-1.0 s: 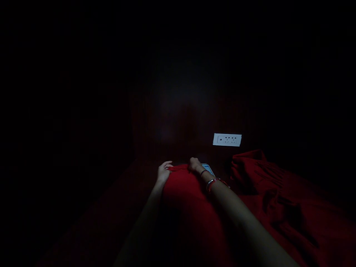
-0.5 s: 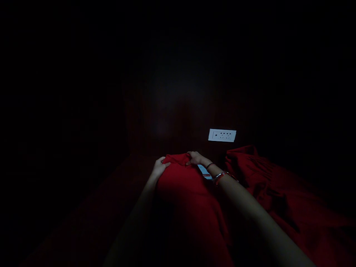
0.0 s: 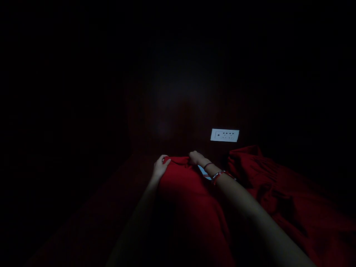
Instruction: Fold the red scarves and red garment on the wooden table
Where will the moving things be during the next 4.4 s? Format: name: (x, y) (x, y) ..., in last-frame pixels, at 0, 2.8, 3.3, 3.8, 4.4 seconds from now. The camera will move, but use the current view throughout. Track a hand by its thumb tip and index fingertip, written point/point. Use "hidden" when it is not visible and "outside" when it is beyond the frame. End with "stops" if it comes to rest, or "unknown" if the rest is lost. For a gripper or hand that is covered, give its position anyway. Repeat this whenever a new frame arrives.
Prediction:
red garment: (190, 204) (193, 204) (199, 206) (200, 204) (203, 209)
left hand: (169, 160)/(169, 159) (228, 195)/(232, 189) (223, 179)/(221, 181) (210, 175)/(211, 171) (237, 181)/(240, 175)
right hand: (189, 163)/(189, 161) (277, 170)/(270, 171) (286, 203)/(271, 188) (291, 180)/(288, 181) (263, 183)/(256, 177)

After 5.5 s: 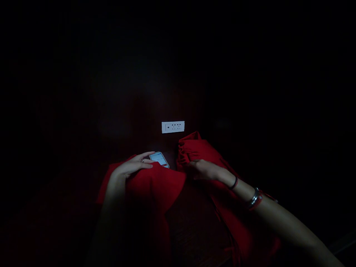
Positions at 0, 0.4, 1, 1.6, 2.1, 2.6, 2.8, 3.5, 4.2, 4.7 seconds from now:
red garment: (145, 199) (142, 197) (143, 200) (146, 188) (147, 189) (157, 172) (161, 175) (163, 182) (163, 173) (162, 174)
left hand: (153, 165)/(155, 153) (141, 150)/(140, 138) (138, 156)/(138, 147) (130, 152)/(127, 142) (142, 150)/(140, 138) (149, 121)/(146, 102) (152, 116)/(148, 94) (163, 112)/(165, 112) (166, 80)/(165, 71) (173, 84)/(165, 58)

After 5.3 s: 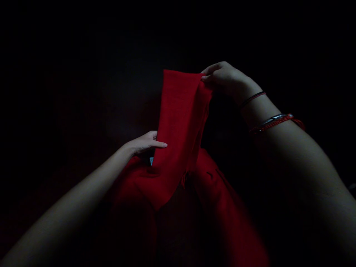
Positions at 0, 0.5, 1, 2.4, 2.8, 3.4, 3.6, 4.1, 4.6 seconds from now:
red garment: (159, 171) (147, 178) (148, 184) (145, 187) (146, 184) (149, 189) (149, 184) stops
left hand: (168, 144)/(170, 136) (169, 128)/(170, 125) unknown

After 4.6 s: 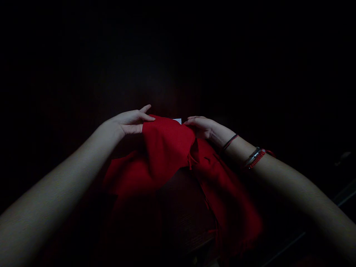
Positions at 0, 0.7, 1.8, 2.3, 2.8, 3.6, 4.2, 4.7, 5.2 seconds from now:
red garment: (150, 174) (152, 173) (153, 173) (149, 180) (145, 189) (140, 195) stops
left hand: (154, 118)/(152, 106) (154, 124)/(148, 110) (167, 105)/(169, 91) (174, 143)/(170, 131) (148, 172)/(143, 164) (132, 197)/(129, 173) (131, 198)/(130, 172) (129, 197)/(132, 173) (134, 191)/(131, 173)
right hand: (184, 126)/(184, 119) (181, 130)/(180, 124) (174, 129)/(175, 122) (211, 140)/(207, 134) (193, 146)/(191, 138) (140, 180)/(143, 171) (150, 181)/(149, 182) (154, 178)/(152, 181) (142, 185)/(144, 174)

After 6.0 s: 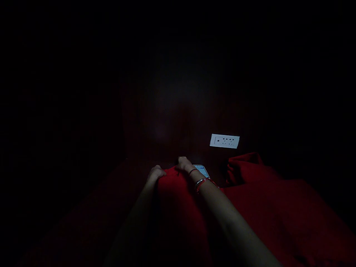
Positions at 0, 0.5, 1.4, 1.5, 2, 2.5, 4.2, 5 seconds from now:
left hand: (165, 175)/(162, 172) (164, 169)/(167, 166) (162, 169)/(164, 170) (161, 169)/(164, 169) (160, 167)/(162, 168) (160, 166)/(162, 168) (169, 173)/(170, 169) (166, 163)/(167, 160)
right hand: (177, 168)/(178, 164) (179, 170)/(175, 163) (182, 165)/(180, 164) stops

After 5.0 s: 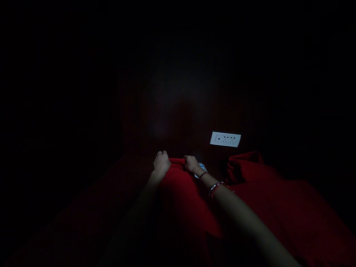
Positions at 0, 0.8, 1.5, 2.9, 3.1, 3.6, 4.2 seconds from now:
red garment: (186, 206) (185, 204) (187, 205) (188, 226) (189, 224) (187, 237) (187, 237)
left hand: (166, 161)/(166, 157) (164, 159)/(167, 159) (163, 159)/(166, 158) (160, 172)/(164, 167) (160, 166)/(161, 165) (172, 206)/(172, 188) (168, 219)/(166, 197)
right hand: (186, 166)/(184, 162) (185, 166)/(184, 157) (186, 167)/(184, 160) (180, 206)/(179, 186) (180, 212)/(179, 194) (185, 214)/(183, 193) (196, 224)/(193, 201)

